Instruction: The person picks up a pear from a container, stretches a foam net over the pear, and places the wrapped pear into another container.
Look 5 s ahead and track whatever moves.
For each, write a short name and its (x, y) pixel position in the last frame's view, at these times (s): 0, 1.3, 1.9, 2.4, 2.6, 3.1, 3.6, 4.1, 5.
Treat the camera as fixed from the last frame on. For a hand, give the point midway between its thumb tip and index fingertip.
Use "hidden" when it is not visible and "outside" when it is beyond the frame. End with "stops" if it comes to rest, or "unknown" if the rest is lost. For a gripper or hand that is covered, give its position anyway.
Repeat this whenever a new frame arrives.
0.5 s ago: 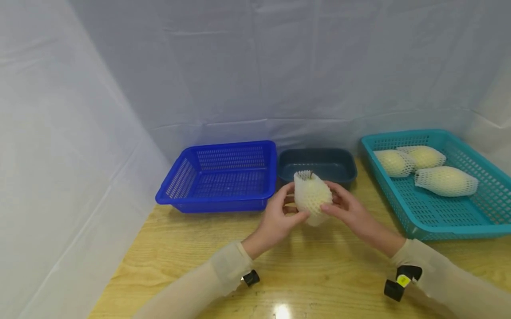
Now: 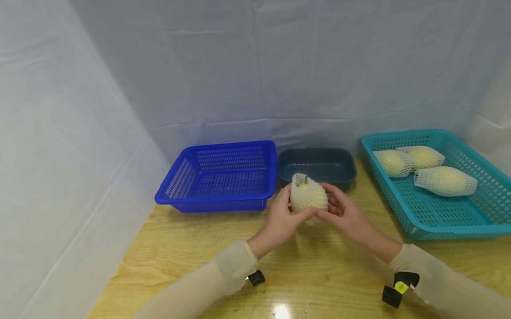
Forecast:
yellow pear in white foam net: (308, 198) (311, 199) (309, 203) (308, 202) (304, 200) (304, 205) (313, 211) (314, 210) (323, 206)
left hand: (300, 192) (297, 194) (297, 196) (295, 196) (298, 198) (298, 205) (301, 209) (308, 209) (318, 206)

